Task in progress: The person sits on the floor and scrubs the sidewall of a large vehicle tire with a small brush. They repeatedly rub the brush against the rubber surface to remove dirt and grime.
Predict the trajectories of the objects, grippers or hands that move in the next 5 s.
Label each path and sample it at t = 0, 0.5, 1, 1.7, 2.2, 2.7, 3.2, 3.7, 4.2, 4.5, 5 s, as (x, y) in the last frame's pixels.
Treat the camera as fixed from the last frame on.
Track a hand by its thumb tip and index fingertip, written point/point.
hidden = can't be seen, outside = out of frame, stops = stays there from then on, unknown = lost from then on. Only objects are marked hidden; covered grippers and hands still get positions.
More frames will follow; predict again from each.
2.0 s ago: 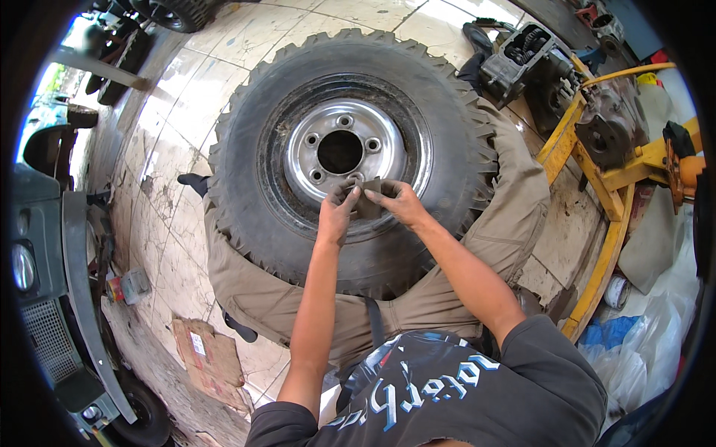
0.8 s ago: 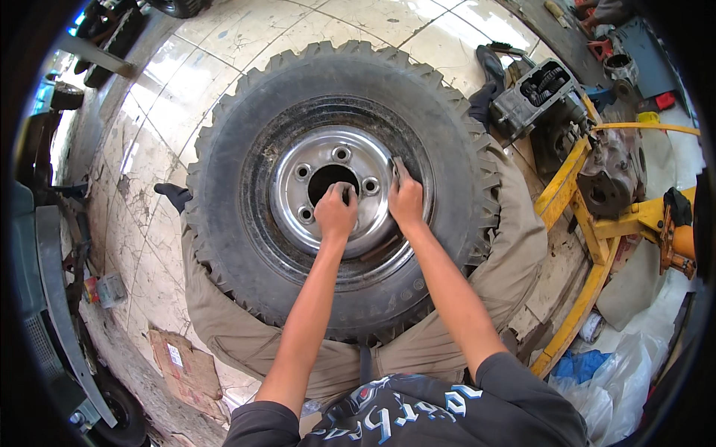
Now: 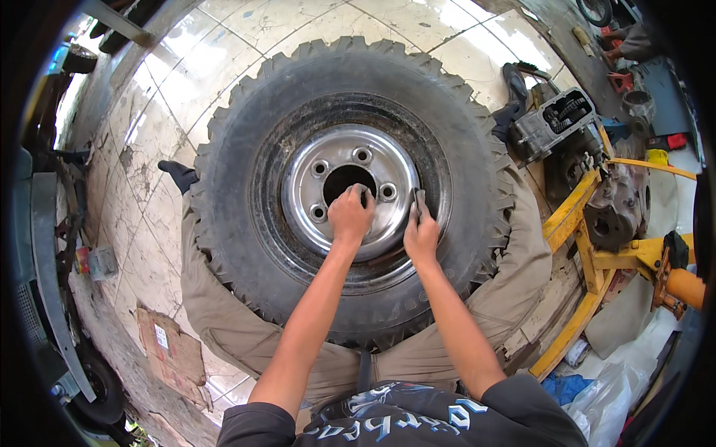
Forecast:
grey abrasive scrubbing pad: (420, 200) (418, 180) (412, 162) (413, 198) (412, 195) (413, 175) (411, 173) (411, 168) (411, 165) (414, 176) (414, 181)
right hand: (414, 203)/(419, 187) (413, 182)/(417, 170) (407, 169)/(408, 156) (411, 197)/(411, 185) (406, 202)/(410, 182) (408, 185)/(411, 169) (409, 180)/(411, 167) (408, 178)/(411, 164) (409, 182)/(410, 164) (409, 190)/(411, 171) (409, 193)/(412, 175)

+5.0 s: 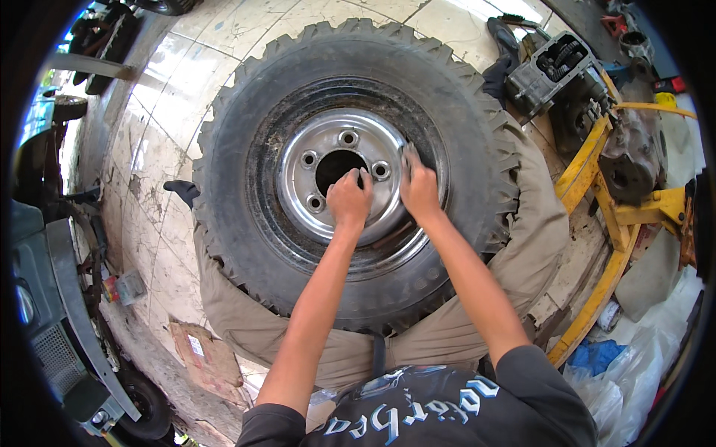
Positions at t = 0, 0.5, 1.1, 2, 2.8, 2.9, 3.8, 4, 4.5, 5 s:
grey abrasive scrubbing pad: (408, 154) (407, 158) (440, 136) (466, 112) (433, 57) (418, 55) (435, 39) (436, 41) (448, 60) (451, 100)
left hand: (364, 170)/(358, 175) (361, 170)/(351, 171) (399, 201)/(371, 166) (370, 160)/(348, 168) (357, 180)/(345, 177) (320, 194)/(307, 187) (248, 191)/(209, 195) (246, 189)/(207, 191) (239, 185)/(203, 181) (327, 183)/(313, 168)
right hand: (405, 167)/(405, 148) (405, 171)/(406, 155) (452, 119)/(441, 118) (477, 94)/(469, 99) (425, 55)/(432, 55) (416, 53)/(421, 47) (425, 38)/(431, 38) (427, 39)/(431, 38) (438, 58)/(445, 57) (437, 92)/(442, 93)

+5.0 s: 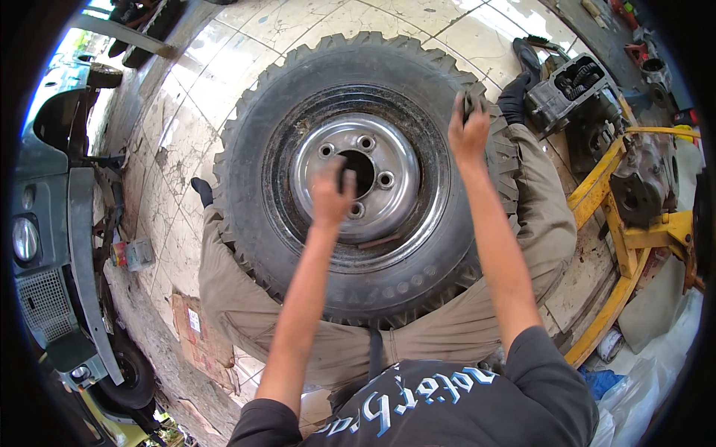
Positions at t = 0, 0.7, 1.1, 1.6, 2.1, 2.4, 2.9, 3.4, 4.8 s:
grey abrasive scrubbing pad: (467, 107) (401, 198) (393, 196) (409, 187) (410, 182) (406, 173) (412, 158) (412, 166) (367, 131)
left hand: (345, 173)/(333, 158) (389, 189)/(393, 187) (382, 179)/(381, 178) (350, 173)/(354, 176) (368, 176)/(363, 180) (370, 175)/(367, 178) (374, 174)/(370, 176) (374, 177)/(369, 178) (377, 149)/(373, 142)
right hand: (454, 98)/(459, 100) (403, 179)/(399, 188) (396, 188)/(394, 181) (406, 194)/(408, 181) (401, 201)/(400, 179) (403, 193)/(403, 170) (410, 183)/(410, 157) (410, 187)/(410, 161) (471, 140)/(468, 134)

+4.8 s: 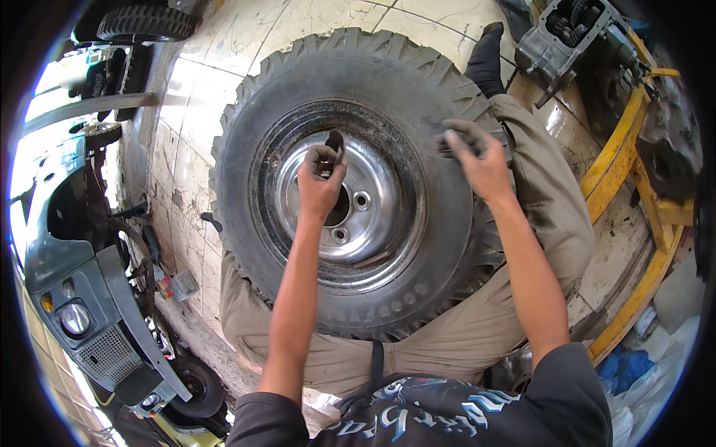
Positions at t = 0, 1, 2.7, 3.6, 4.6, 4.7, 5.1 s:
grey abrasive scrubbing pad: (332, 149) (376, 203) (375, 181) (381, 206) (381, 192) (382, 196) (378, 212)
left hand: (348, 165)/(341, 159) (393, 203)/(374, 195) (384, 179)/(365, 177) (392, 203)/(371, 199) (391, 199)/(370, 189) (391, 199)/(371, 190) (391, 212)/(374, 207)
right hand: (448, 134)/(446, 124) (458, 111)/(464, 99) (460, 116)/(465, 107) (439, 112)/(474, 89) (438, 140)/(458, 109) (444, 141)/(458, 111) (451, 157)/(457, 126)

